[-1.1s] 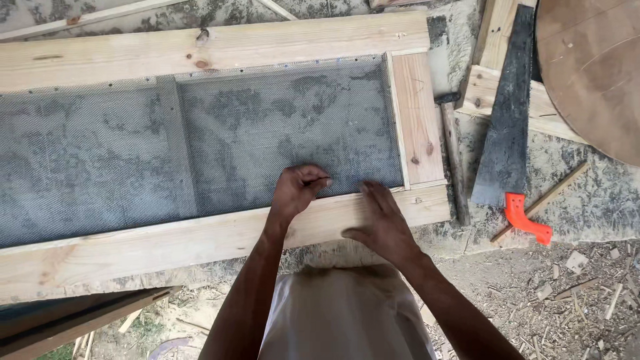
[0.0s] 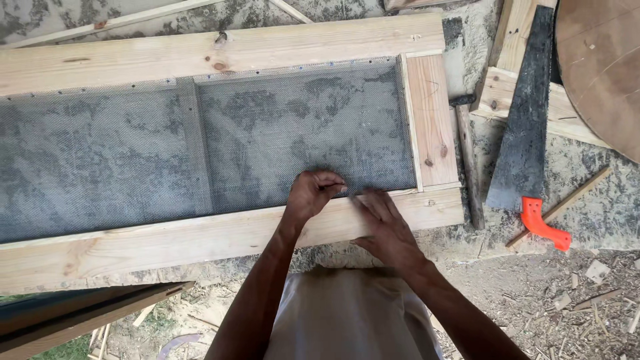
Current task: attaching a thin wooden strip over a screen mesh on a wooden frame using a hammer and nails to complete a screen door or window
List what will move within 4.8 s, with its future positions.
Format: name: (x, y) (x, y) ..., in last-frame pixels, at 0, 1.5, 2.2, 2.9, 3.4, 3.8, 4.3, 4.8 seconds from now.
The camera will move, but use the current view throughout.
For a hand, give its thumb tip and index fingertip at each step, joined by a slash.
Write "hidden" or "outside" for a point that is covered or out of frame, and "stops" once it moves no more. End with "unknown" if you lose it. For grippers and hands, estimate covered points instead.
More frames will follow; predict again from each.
wooden-handled hammer: (468, 153) (468, 153) (468, 153) (468, 153) (471, 149) (491, 138) (395, 237) (387, 241)
left hand: (344, 189)/(346, 180) (331, 191)/(335, 181) (331, 193)/(336, 186) stops
right hand: (353, 244)/(353, 199) (343, 243)/(343, 203) (342, 244)/(342, 204) (485, 192)/(498, 169) (470, 181)/(483, 151) (497, 152)/(502, 141) (408, 264)/(410, 260) (393, 266)/(393, 251)

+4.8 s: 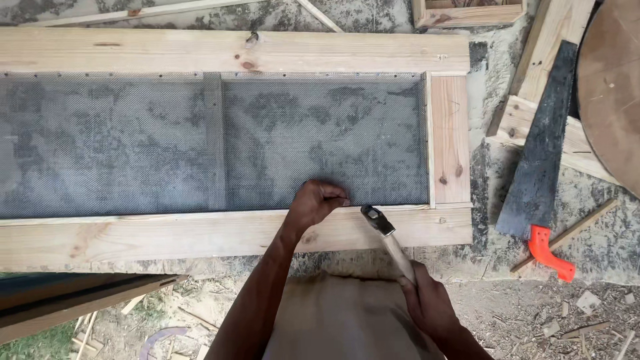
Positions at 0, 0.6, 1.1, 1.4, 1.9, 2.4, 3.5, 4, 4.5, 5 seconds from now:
wooden-handled hammer: (398, 254) (385, 246) (387, 242) (390, 225) (399, 209) (393, 214) (401, 219) (402, 214) (401, 221) (399, 219)
right hand: (401, 280)/(402, 265) (394, 275)/(398, 270) (395, 271)/(394, 260) (405, 255)/(396, 225) (417, 234)/(401, 203) (414, 237)/(398, 205) (412, 235)/(396, 204) (413, 238)/(400, 202) (413, 238)/(395, 207) (410, 237)/(395, 201)

